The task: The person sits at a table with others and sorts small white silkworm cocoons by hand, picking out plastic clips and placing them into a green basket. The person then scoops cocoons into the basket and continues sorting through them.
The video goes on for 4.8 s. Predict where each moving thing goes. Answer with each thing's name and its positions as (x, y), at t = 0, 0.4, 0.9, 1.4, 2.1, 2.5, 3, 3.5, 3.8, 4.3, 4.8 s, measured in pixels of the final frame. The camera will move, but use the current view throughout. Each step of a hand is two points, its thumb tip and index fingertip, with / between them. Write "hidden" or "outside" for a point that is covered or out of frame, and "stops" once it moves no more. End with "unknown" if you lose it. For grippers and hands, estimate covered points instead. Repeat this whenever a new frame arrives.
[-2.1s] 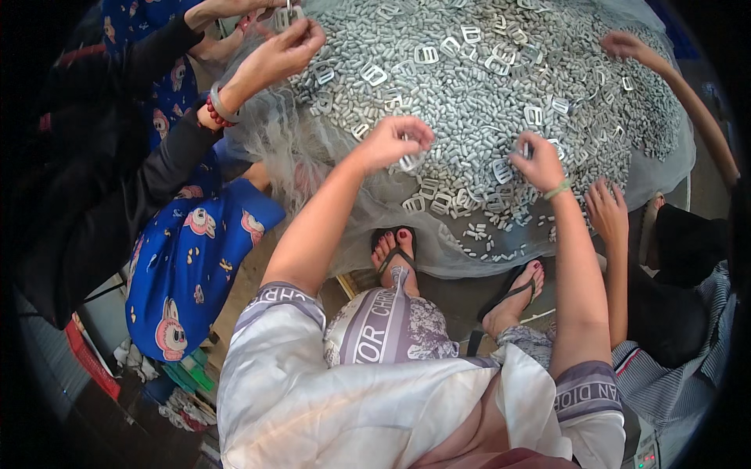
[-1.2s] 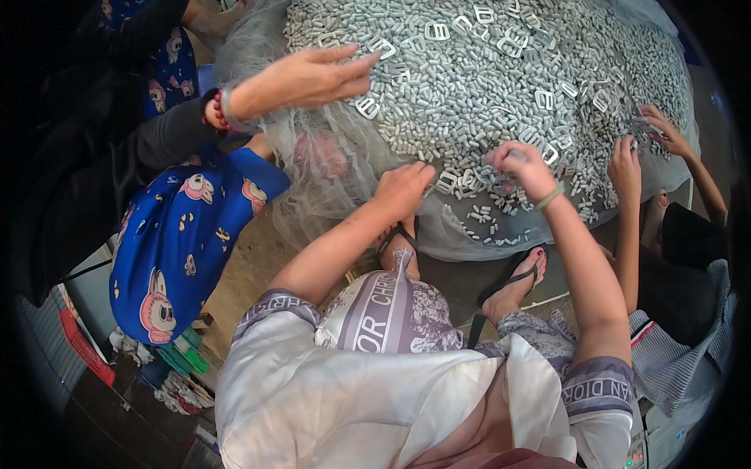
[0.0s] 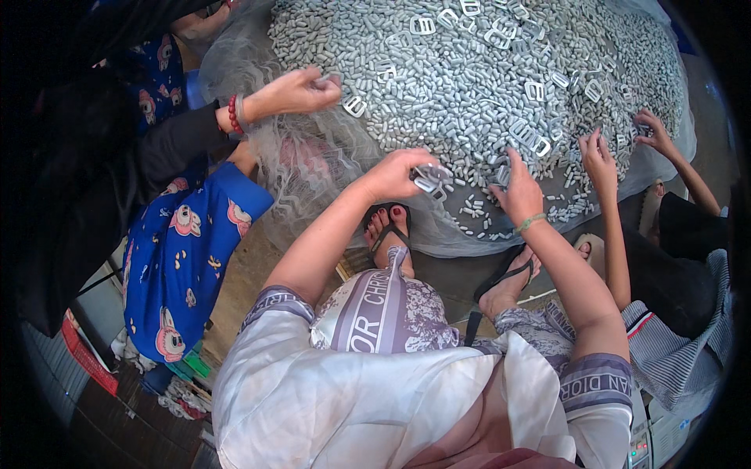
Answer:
bunch of silver buckles: (431, 181) (444, 188) (444, 186) (433, 78) hidden hidden hidden hidden hidden hidden hidden
bunch of silver buckles: (503, 176) (513, 171) (506, 156) (436, 78) hidden hidden hidden hidden hidden hidden hidden
bunch of silver buckles: hidden hidden hidden hidden hidden (524, 143) (562, 133) (570, 148) (557, 133) (487, 121) (509, 129)
left hand: (428, 186)/(441, 171) (431, 202)/(446, 182) (441, 198)/(450, 181) (415, 69)/(451, 67) unknown
right hand: (495, 186)/(507, 157) (506, 176)/(512, 161) (504, 159)/(494, 133) (418, 91)/(430, 68) (546, 123)/(559, 115) (517, 148)/(528, 140) (571, 132)/(569, 122) (573, 130)/(573, 124) (544, 138)/(560, 121) (479, 136)/(490, 116) (500, 132)/(501, 124)

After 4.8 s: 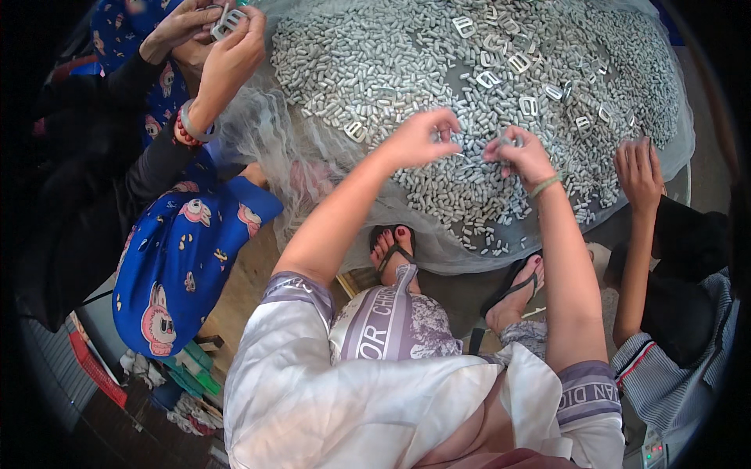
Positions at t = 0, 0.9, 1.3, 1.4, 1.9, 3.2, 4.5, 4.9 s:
silver buckle: (356, 130) (343, 123) (358, 140) (354, 135) (391, 123) hidden hidden hidden
bunch of silver buckles: (506, 143) (565, 155) (557, 159) (553, 160) (564, 170) (558, 148) (495, 137) (501, 141)
left hand: (449, 147)/(448, 140) (357, 124)/(345, 118) (369, 148)/(351, 133) (371, 143)/(354, 130) (385, 118)/(395, 98) (468, 104)/(489, 102) (466, 130)/(466, 125) (480, 113)/(485, 110)
right hand: (497, 147)/(498, 139) (561, 138)/(561, 124) (541, 159)/(554, 151) (539, 167)/(552, 154) (564, 157)/(563, 145) (563, 133)/(567, 120) (489, 124)/(483, 113) (505, 121)/(494, 117)

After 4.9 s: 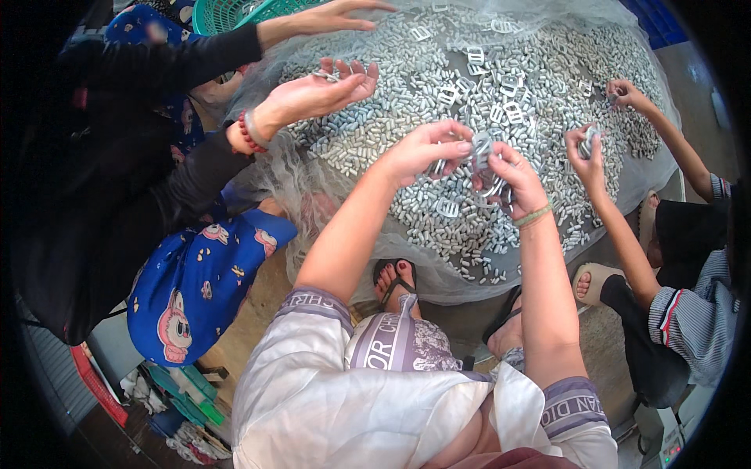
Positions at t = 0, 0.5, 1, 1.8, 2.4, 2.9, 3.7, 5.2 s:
bunch of silver buckles: (488, 174) (501, 164) (512, 142) (504, 49) hidden hidden hidden hidden
left hand: (467, 150)/(472, 147) (469, 126)/(463, 117) (460, 147)/(455, 139) (469, 39)/(497, 30) outside (459, 192)/(466, 173) (448, 223)/(445, 205) (455, 113)/(436, 90)
right hand: (490, 155)/(481, 152) (502, 136)/(495, 134) (516, 121)/(509, 119) (537, 25)/(537, 8) (530, 178)/(534, 170) (505, 169)/(513, 169) (479, 210)/(482, 185) (477, 238)/(478, 212)

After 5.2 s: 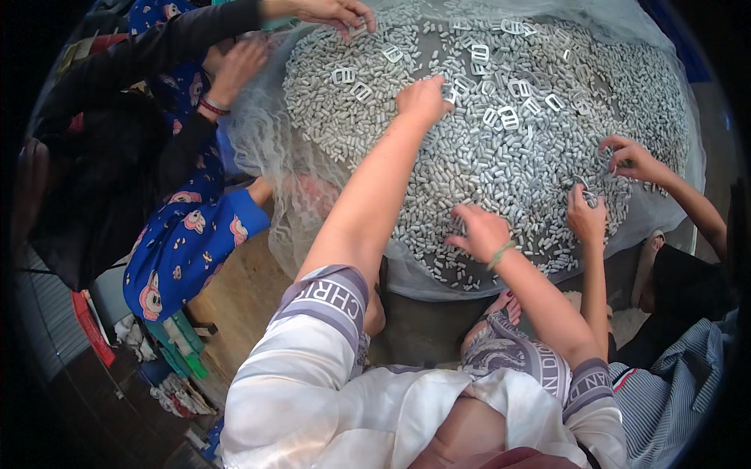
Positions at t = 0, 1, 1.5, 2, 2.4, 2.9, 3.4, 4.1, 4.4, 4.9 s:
bunch of silver buckles: (449, 94) (469, 122) (480, 118) (495, 144) (478, 129) outside hidden hidden hidden hidden
left hand: (453, 111)/(438, 85) (476, 139)/(467, 123) (485, 132)/(480, 118) (476, 126)/(488, 120) (449, 115)/(484, 107) outside (476, 11)/outside (463, 160)/(475, 139) (409, 170)/(435, 148) (411, 171)/(416, 147)
right hand: (454, 241)/(460, 215) (502, 123)/(522, 114) (572, 141)/(555, 129) (516, 131)/(516, 113) (483, 141)/(494, 114) (543, 155)/(553, 141) (548, 145)/(573, 121) (490, 194)/(500, 159) (484, 207)/(489, 190) (491, 157)/(496, 146)

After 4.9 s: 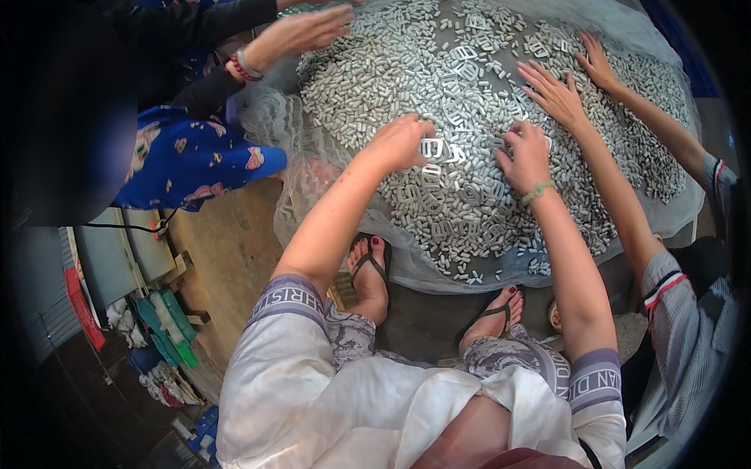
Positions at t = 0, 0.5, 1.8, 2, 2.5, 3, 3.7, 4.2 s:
bunch of silver buckles: (431, 148) hidden (470, 145) (470, 124) (525, 137) (506, 136) (488, 127) (516, 135)
bunch of silver buckles: hidden (553, 149) (569, 154) (572, 169) (556, 159) (556, 182) (563, 190) (566, 176)
left hand: (423, 160)/(429, 137) (458, 126)/(457, 114) (478, 159)/(464, 138) (491, 146)/(462, 135) (510, 140)/(524, 133) (508, 153)/(506, 128) (506, 123)/(505, 125) (519, 151)/(521, 134)
right hand: (502, 152)/(507, 142) (542, 147)/(552, 142) (564, 155)/(570, 161) (567, 158)/(567, 162) (544, 166)/(553, 165) (556, 180)/(556, 172) (559, 169)/(555, 171) (558, 177)/(564, 174)

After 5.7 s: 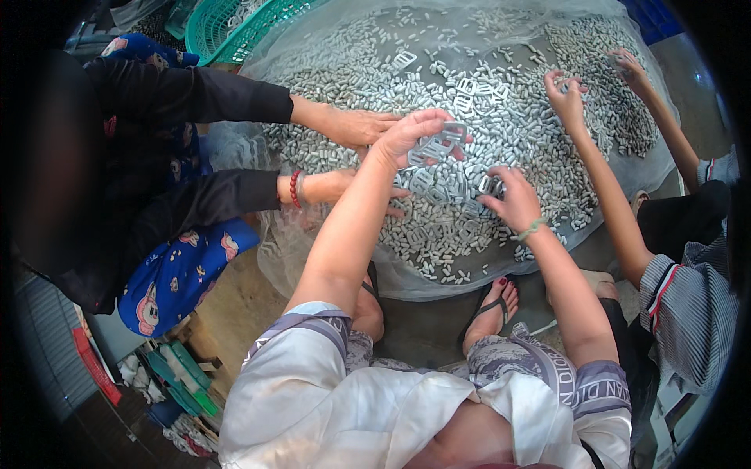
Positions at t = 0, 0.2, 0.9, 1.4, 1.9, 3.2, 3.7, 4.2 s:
bunch of silver buckles: (437, 143) (439, 125) (437, 128) (451, 135) (491, 139) hidden hidden hidden
bunch of silver buckles: (493, 185) (497, 183) (499, 170) (518, 146) (494, 141) hidden hidden hidden
silver buckle: hidden hidden hidden hidden hidden (426, 184) (415, 166) (403, 161)
left hand: (439, 117)/(453, 121) (457, 116)/(451, 110) (451, 137)/(447, 132) (467, 129)/(466, 127) (470, 114)/(486, 105) (421, 191)/(420, 177) (415, 166)/(406, 150) (416, 172)/(402, 159)
right hand: (488, 193)/(494, 175) (490, 190)/(500, 176) (499, 160)/(500, 159) (516, 132)/(520, 132) (513, 120)/(493, 99) (477, 207)/(486, 200) (466, 192)/(474, 181) (460, 195)/(464, 184)

